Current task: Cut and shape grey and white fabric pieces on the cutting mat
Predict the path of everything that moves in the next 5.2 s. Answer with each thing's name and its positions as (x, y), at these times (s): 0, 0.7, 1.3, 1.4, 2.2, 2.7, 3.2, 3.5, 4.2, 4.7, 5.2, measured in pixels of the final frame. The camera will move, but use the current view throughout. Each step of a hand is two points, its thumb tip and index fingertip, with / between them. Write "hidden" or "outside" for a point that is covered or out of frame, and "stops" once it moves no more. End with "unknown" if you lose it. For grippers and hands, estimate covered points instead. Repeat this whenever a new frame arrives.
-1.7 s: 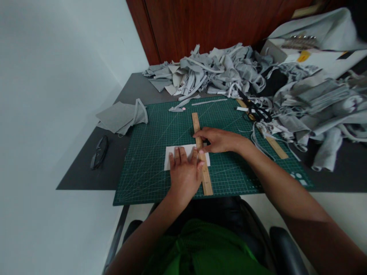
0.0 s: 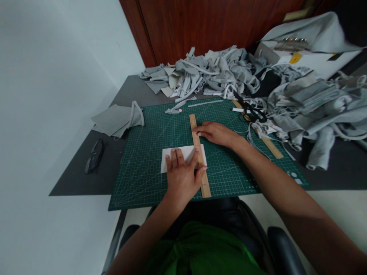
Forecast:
small blue tailor's chalk: hidden hidden hidden hidden hidden hidden hidden hidden (200, 126) (205, 137) (207, 140)
right hand: (199, 134)/(191, 133) (199, 134)/(191, 133) (199, 134)/(191, 134) (199, 134)/(192, 134) (200, 134)/(192, 134) (200, 135)/(192, 134) (200, 135)/(192, 134) (200, 135)/(192, 135) (202, 131)/(193, 127) (201, 141)/(202, 138) (203, 142)/(204, 140)

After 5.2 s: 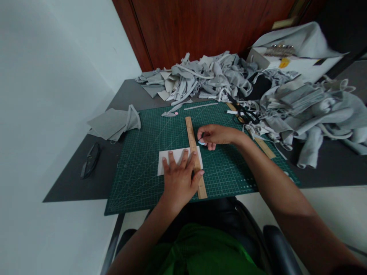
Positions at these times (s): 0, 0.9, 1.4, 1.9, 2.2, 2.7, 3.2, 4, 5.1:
small blue tailor's chalk: (202, 142) (200, 144) (199, 142) (200, 144) (200, 145) (199, 147) (198, 147) (198, 147) (199, 153)
right hand: (199, 144)/(199, 142) (197, 143)/(191, 147) (199, 142)/(192, 144) (199, 149)/(200, 148) (199, 150)/(199, 146) (199, 151)/(200, 145) (197, 151)/(199, 147) (199, 151)/(199, 148) (201, 158)/(200, 155)

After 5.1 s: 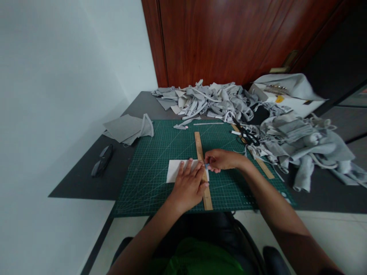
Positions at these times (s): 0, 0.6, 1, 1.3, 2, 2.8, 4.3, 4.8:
small blue tailor's chalk: (207, 166) (208, 172) (210, 183) (213, 163) (207, 159) (209, 164) (207, 149) hidden
right hand: (208, 170)/(208, 167) (210, 175)/(208, 174) (213, 186)/(211, 186) (212, 166)/(212, 161) (207, 158)/(205, 160) (209, 162)/(207, 163) (201, 152)/(194, 148) (204, 155)/(197, 154)

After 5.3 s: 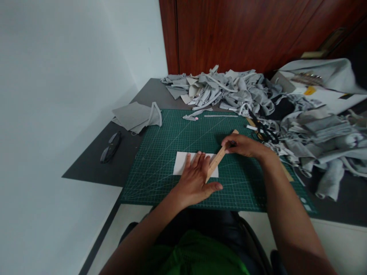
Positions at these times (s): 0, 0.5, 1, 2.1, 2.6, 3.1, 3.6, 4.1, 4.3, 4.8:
wooden ruler: (218, 158) (226, 156) (228, 153) (216, 142) (201, 147) (197, 152) (196, 155) stops
left hand: (225, 190)/(210, 157) (225, 188)/(210, 158) (228, 203)/(210, 161) (227, 196)/(209, 162) (228, 197)/(208, 163) (229, 196)/(209, 163) (229, 197)/(207, 164) stops
right hand: (225, 152)/(223, 149) (236, 145)/(239, 142) (240, 141)/(241, 141) (229, 136)/(230, 138) (217, 145)/(218, 148) (213, 153)/(214, 157) (211, 156)/(209, 158) (211, 156)/(206, 159) (211, 157)/(206, 159) (223, 164)/(225, 158)

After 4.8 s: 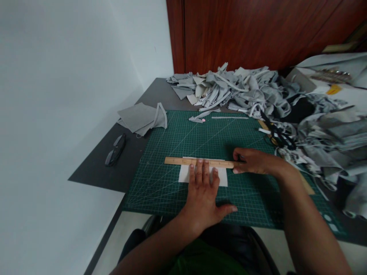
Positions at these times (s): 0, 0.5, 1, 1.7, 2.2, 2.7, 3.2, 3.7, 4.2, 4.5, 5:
small blue tailor's chalk: hidden hidden hidden hidden (246, 158) (246, 159) (246, 159) (248, 159) (260, 158) (264, 157) (252, 159)
right hand: (232, 171)/(235, 164) (233, 170)/(237, 166) (238, 170)/(243, 165) (239, 171)/(242, 165) (238, 171)/(243, 166) (238, 171)/(242, 167) (239, 172)/(242, 167) (241, 172)/(244, 166) (254, 173)/(256, 164) (256, 172)/(260, 164) (243, 174)/(248, 164)

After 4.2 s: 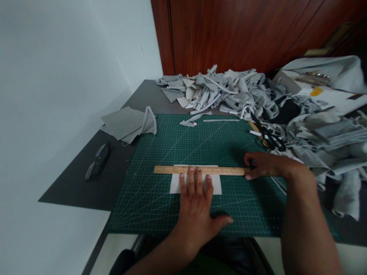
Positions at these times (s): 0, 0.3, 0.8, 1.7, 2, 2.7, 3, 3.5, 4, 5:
small blue tailor's chalk: (253, 163) (257, 161) (245, 163) hidden hidden (228, 153) (230, 168) hidden hidden hidden
right hand: (248, 178)/(250, 169) (250, 178)/(254, 168) (237, 180)/(242, 169) (212, 171)/(207, 177) (213, 171)/(206, 175) (218, 155)/(218, 160) (220, 181)/(226, 179) (223, 184)/(228, 185) stops

